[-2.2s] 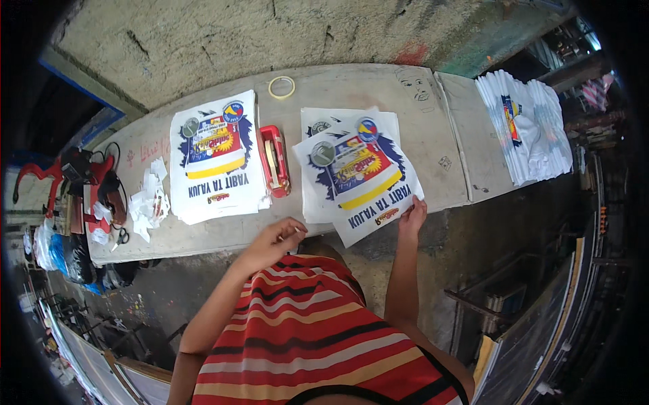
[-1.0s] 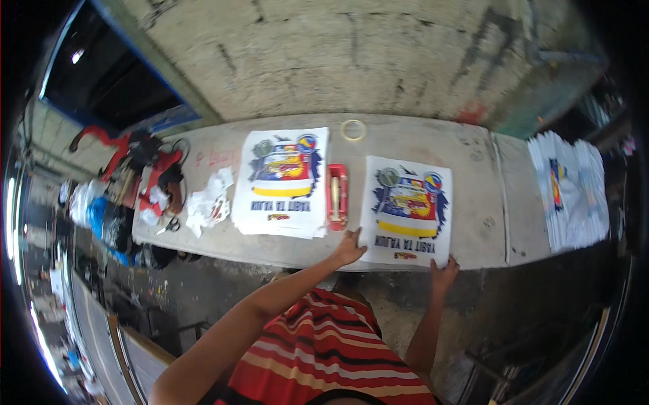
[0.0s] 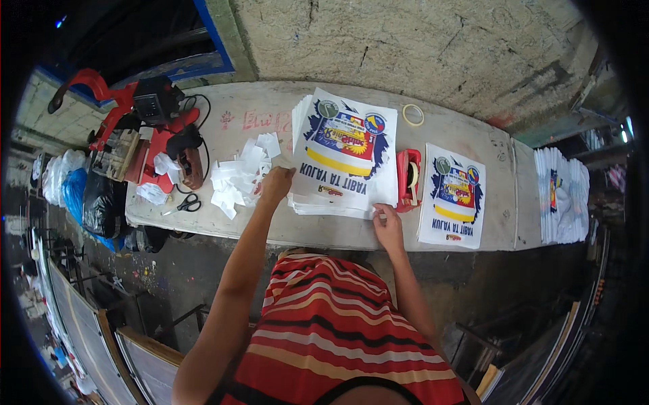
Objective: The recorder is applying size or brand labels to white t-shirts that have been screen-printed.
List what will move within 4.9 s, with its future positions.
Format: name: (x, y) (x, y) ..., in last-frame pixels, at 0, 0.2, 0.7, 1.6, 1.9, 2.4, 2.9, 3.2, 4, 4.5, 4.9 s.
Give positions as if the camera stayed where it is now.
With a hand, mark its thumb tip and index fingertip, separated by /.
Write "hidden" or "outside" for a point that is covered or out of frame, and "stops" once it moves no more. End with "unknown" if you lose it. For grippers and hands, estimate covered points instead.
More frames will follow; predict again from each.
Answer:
printed transfer sheet: (343, 145) (327, 139) (338, 132) (333, 143) (327, 158) (333, 158) stops
stack of printed sheets: (343, 157) (343, 157) (343, 157) (334, 171) (328, 186) (334, 183) stops
small logo label: hidden hidden hidden hidden hidden hidden (264, 180) (246, 178) (308, 228) (330, 207) (331, 207)
left hand: (292, 170)/(285, 176) (277, 162)/(276, 164) (305, 168)/(295, 159) (302, 192)/(287, 183) (295, 209)/(282, 195) (283, 199)/(269, 193) (262, 182)/(256, 178) (246, 176)/(244, 177) (303, 225)/(304, 222) (319, 209)/(308, 207) (317, 209)/(309, 205)
right hand: (377, 215)/(377, 207) (384, 221)/(385, 212) (381, 195)/(390, 180) (368, 203)/(383, 183) (368, 210)/(386, 198) (377, 214)/(391, 203) (386, 233)/(399, 221) (386, 233)/(397, 221) (317, 235)/(314, 239) (344, 211)/(350, 213) (346, 210)/(352, 210)

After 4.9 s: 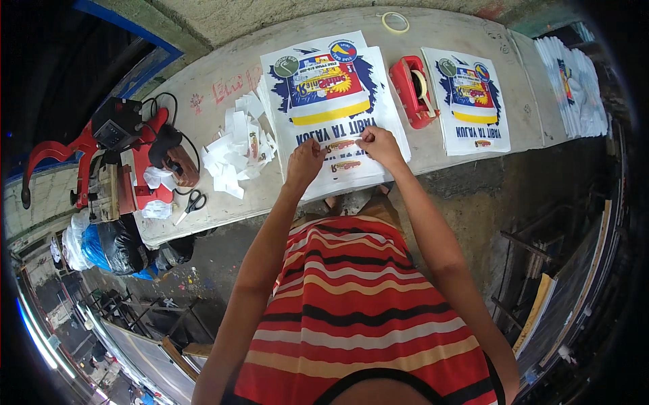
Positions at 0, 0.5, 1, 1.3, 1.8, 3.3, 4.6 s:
strip of masking tape: hidden hidden hidden (427, 100) (429, 102) (431, 121) hidden
left hand: (326, 152)/(317, 151) (332, 152)/(335, 141) (360, 173)/(350, 141) (356, 173)/(349, 141) (353, 178)/(348, 142) (356, 176)/(350, 142) (364, 179)/(357, 143)
right hand: (358, 143)/(365, 141) (359, 142)/(365, 132) (431, 104)/(436, 101) (430, 106)/(432, 105) (436, 111)/(437, 110) (430, 133)/(437, 118) (414, 96)/(418, 96)

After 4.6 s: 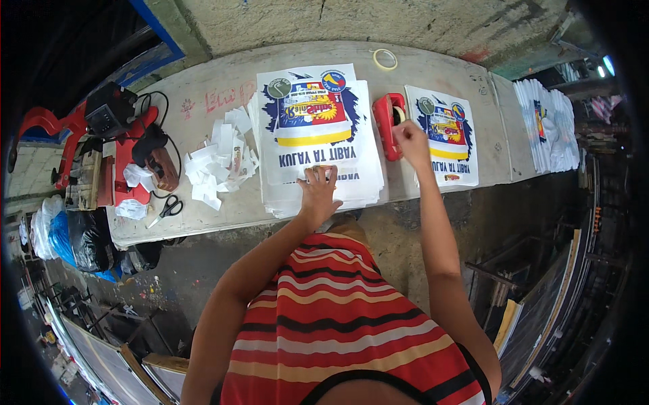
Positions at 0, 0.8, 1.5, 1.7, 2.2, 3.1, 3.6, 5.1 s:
printed transfer sheet: (310, 115) (310, 115) (310, 115) (310, 115) (310, 115) (310, 115) (310, 115) (412, 136)
small logo label: (320, 169) (320, 170) (320, 168) (320, 168) (321, 168) hidden hidden (422, 168)
strip of masking tape: hidden (408, 135) (406, 142) (408, 145) (408, 146) (302, 170) (304, 171) hidden
left hand: (338, 204)/(335, 169) (337, 205)/(337, 170) (334, 206)/(336, 170) (334, 206)/(336, 170) (335, 206)/(336, 171) (344, 204)/(338, 170) (338, 193)/(338, 164) (401, 221)/(396, 206)
right hand: (393, 131)/(397, 131) (410, 141)/(410, 138) (408, 150)/(410, 149) (411, 152)/(415, 150) (413, 165)/(416, 158) (304, 174)/(304, 172) (306, 170)/(311, 156) (462, 152)/(458, 150)

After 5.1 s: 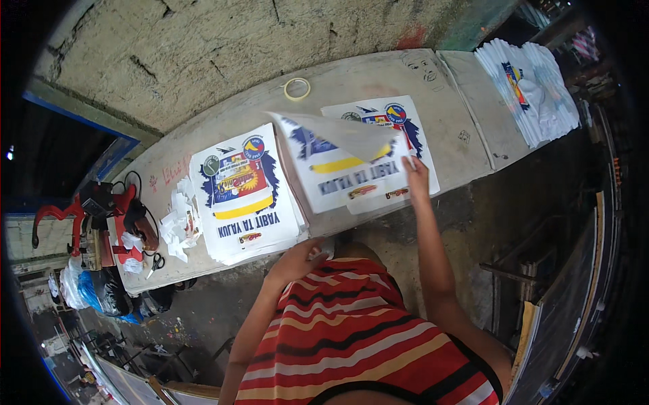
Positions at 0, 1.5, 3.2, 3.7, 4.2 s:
printed transfer sheet: (343, 159) (382, 145) stops
small logo label: (362, 190) (398, 194) stops
left hand: (326, 256)/(324, 240) (297, 220)/(302, 216) (225, 227)/(206, 216) (228, 230)/(219, 213) (198, 221)/(194, 220)
right hand: (405, 159)/(403, 158) (418, 184)/(421, 173) (298, 212)/(304, 188) (299, 210)/(297, 194) (300, 223)/(299, 205)

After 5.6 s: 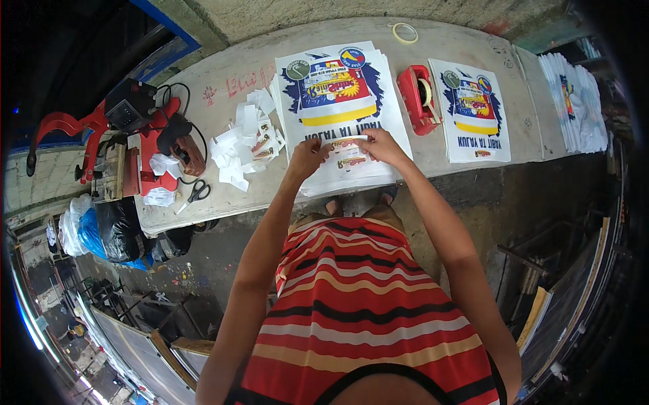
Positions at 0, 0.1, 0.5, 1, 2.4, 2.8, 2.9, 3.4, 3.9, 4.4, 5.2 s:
strip of masking tape: hidden hidden hidden hidden (431, 105) (433, 118) (434, 119) (417, 153) (366, 142) (378, 142) hidden
left hand: (330, 149)/(324, 151) (332, 153)/(323, 151) (329, 152)/(320, 147) (327, 152)/(321, 148) (354, 175)/(352, 148) (354, 175)/(352, 148) (354, 175)/(352, 148) (362, 177)/(359, 145) (362, 178)/(361, 146) (368, 177)/(365, 145) (371, 180)/(367, 144)
right hand: (355, 142)/(359, 145) (358, 144)/(365, 145) (362, 145)/(371, 143) (361, 146)/(372, 145) (434, 113)/(434, 108) (435, 127)/(444, 124) (436, 127)/(443, 123) (420, 153)/(422, 147) (370, 142)/(370, 141) (382, 140)/(390, 131) (439, 110)/(440, 109)

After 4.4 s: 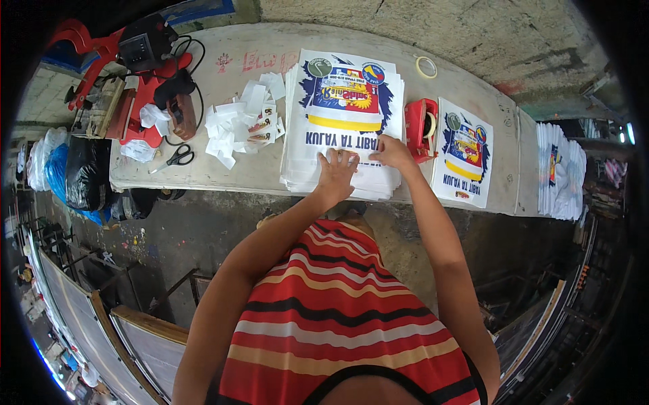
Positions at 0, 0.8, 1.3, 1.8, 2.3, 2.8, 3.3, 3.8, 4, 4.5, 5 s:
printed transfer sheet: (345, 102) (345, 102) (345, 102) (345, 102) (345, 102) (345, 102) (345, 102) (345, 102) (339, 112) (344, 122) (354, 117)
small logo label: (344, 154) (342, 153) (340, 152) (343, 154) hidden hidden hidden hidden (336, 164) (340, 173) (355, 171)
strip of masking tape: hidden (430, 140) (428, 150) (423, 172) (323, 149) (321, 153) (326, 150) (329, 147) hidden hidden hidden
left hand: (351, 188)/(357, 156) (353, 191)/(359, 157) (352, 190)/(359, 156) (367, 192)/(361, 157) (369, 195)/(352, 164) (364, 197)/(351, 174) (357, 182)/(354, 154) (360, 193)/(356, 156) (355, 194)/(350, 162) (333, 195)/(320, 173) (327, 179)/(316, 167)
right hand: (373, 156)/(382, 150) (434, 143)/(435, 142) (426, 157)/(437, 156) (422, 171)/(425, 167) (325, 154)/(325, 150) (323, 154)/(324, 152) (323, 151)/(331, 143) (330, 144)/(333, 138) (372, 137)/(382, 129) (381, 155)/(394, 149) (396, 145)/(394, 146)

